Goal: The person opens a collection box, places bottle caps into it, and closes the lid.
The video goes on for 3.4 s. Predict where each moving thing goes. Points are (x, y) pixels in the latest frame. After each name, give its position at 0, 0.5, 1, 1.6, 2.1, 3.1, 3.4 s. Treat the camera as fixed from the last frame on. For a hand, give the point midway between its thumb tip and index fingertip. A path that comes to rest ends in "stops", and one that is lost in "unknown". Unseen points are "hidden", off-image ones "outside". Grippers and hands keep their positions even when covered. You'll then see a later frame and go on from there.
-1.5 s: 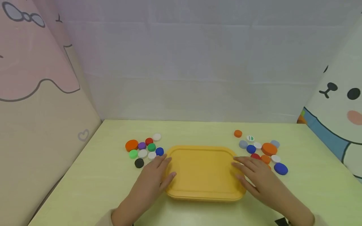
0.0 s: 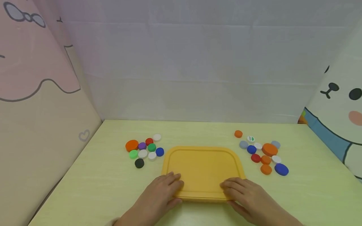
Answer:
yellow box lid: (204, 172) (204, 169) (204, 162) (204, 155) (204, 144) (202, 130) (202, 130)
left hand: (182, 192) (180, 186) (169, 165) (170, 158) (170, 147) (174, 129) (174, 128)
right hand: (222, 199) (224, 191) (227, 178) (233, 166) (239, 145) (227, 120) (224, 116)

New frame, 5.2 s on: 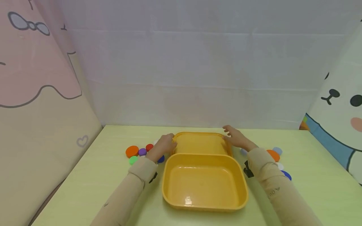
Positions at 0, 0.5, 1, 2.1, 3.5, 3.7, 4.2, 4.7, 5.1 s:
translucent gray bottle cap: (244, 151) (244, 151) (244, 151) (245, 150) (235, 149) (228, 155) (216, 172) (215, 179) (215, 180)
left hand: (175, 141) (175, 141) (174, 151) (168, 164) stops
right hand: (222, 132) (230, 135) (243, 142) (246, 151) (237, 152) (230, 157) (217, 174) (215, 181) (216, 176)

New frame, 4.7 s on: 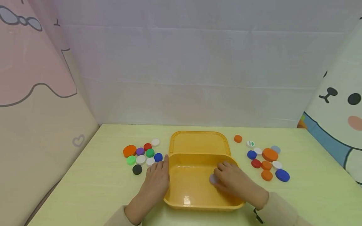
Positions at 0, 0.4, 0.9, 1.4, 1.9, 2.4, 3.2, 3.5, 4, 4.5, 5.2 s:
small blue bottle cap: (252, 154) (252, 154) (252, 154) (252, 154) (252, 154) (252, 154) (251, 153) (248, 150) (236, 152) (225, 168) (219, 190)
right hand: (215, 180) (215, 175) (228, 160) (246, 150) (253, 154) (253, 156) (252, 155) (248, 152) (237, 154) (225, 170) (219, 191)

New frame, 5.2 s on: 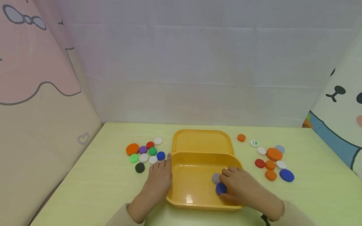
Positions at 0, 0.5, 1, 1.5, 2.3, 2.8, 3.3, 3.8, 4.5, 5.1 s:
red bottle cap: (260, 163) (260, 163) (260, 163) (260, 163) (260, 163) (260, 163) (259, 164) (259, 162) (244, 157) (224, 166)
right hand: (222, 190) (222, 193) (224, 183) (232, 170) (255, 159) (259, 164) (261, 167) (260, 165) (245, 160) (225, 170)

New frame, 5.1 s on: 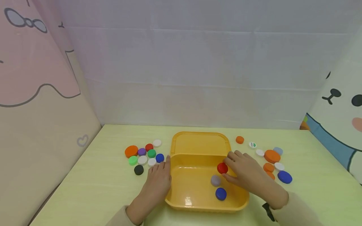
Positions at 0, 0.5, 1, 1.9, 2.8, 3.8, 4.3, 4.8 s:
red bottle cap: (222, 168) (210, 180) (208, 186) stops
right hand: (224, 171) (212, 182) (209, 188) (211, 185) (238, 166) (266, 174) (268, 177) (268, 179)

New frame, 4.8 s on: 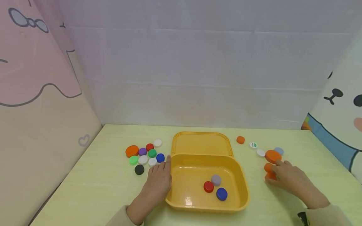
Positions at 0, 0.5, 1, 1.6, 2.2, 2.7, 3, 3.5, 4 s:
small orange bottle cap: (270, 177) (268, 175) (258, 168) (242, 165) (224, 170) (217, 175) (216, 176) (216, 173) (215, 171)
right hand: (269, 179) (267, 178) (258, 172) (243, 169) (223, 173) (215, 178) (215, 178) stops

